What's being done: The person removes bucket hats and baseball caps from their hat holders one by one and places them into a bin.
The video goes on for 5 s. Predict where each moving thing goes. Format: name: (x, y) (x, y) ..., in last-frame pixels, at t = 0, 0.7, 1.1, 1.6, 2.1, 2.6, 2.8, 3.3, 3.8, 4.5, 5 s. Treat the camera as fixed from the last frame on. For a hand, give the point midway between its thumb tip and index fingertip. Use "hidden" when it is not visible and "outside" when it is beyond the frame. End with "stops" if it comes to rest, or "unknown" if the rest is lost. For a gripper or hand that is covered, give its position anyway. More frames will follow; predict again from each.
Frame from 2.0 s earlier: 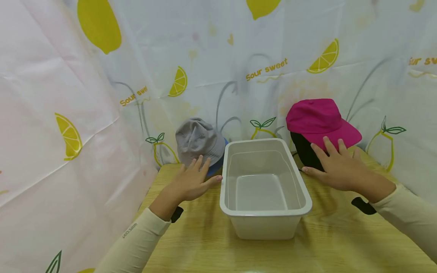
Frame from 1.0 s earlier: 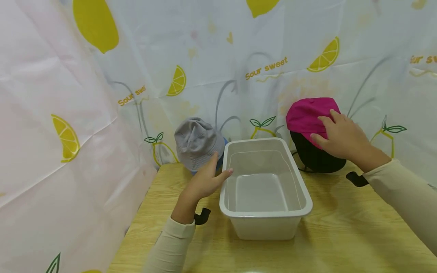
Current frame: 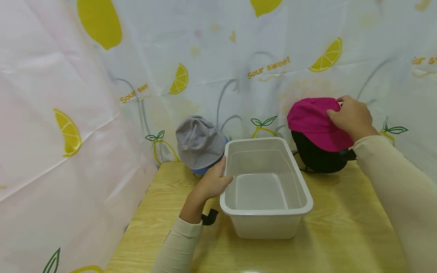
magenta baseball cap: (317, 123) (318, 120) (318, 115) (318, 108) (311, 106) (299, 112) (295, 116) (281, 129) (271, 140) (261, 157) (262, 167)
right hand: (332, 105) (333, 98) (333, 90) (330, 81) (322, 78) (307, 84) (300, 89) (284, 100) (271, 112) (258, 132) (255, 143)

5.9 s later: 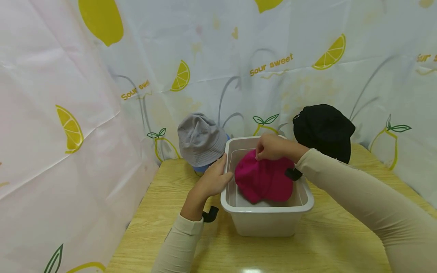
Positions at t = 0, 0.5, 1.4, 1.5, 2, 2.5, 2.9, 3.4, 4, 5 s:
right hand: (255, 160) (251, 165) (250, 180) unknown

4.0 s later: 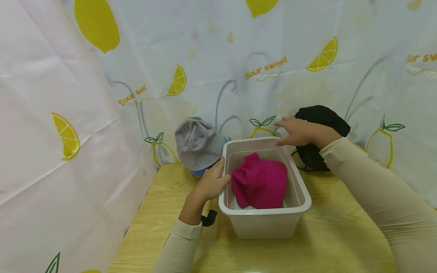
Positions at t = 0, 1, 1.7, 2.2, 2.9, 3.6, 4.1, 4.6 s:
black baseball cap: (324, 119) (324, 119) (313, 135) (310, 133) (310, 133) (309, 134) (308, 132) (310, 130)
right hand: (271, 135) (299, 113) (309, 112) (311, 113) (312, 114) (317, 107) (319, 102) (322, 97)

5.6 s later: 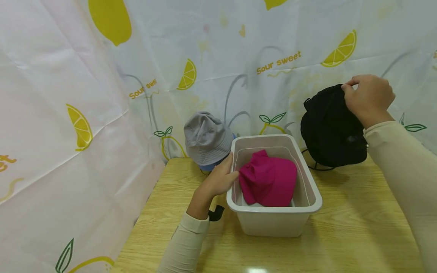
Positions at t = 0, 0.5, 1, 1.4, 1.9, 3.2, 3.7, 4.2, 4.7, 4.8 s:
black baseball cap: (333, 123) (333, 122) (333, 125) (333, 129) (336, 124) (334, 122) (347, 109) (350, 106) (347, 102) (347, 101)
right hand: (346, 83) (349, 84) (350, 91) (348, 99) (355, 91) (349, 88) (360, 78) (365, 73) (367, 66) (368, 65)

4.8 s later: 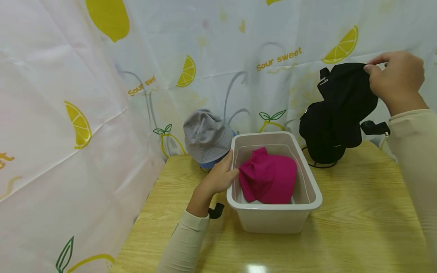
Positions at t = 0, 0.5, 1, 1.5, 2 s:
black baseball cap: (348, 99) (348, 100) (345, 97) (339, 97) hidden

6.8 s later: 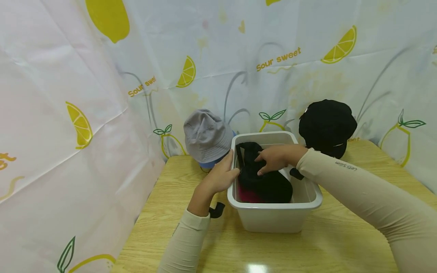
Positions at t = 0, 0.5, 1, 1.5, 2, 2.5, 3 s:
right hand: (253, 169) (253, 175) (253, 174) (254, 166) (261, 144) (302, 120) (334, 119)

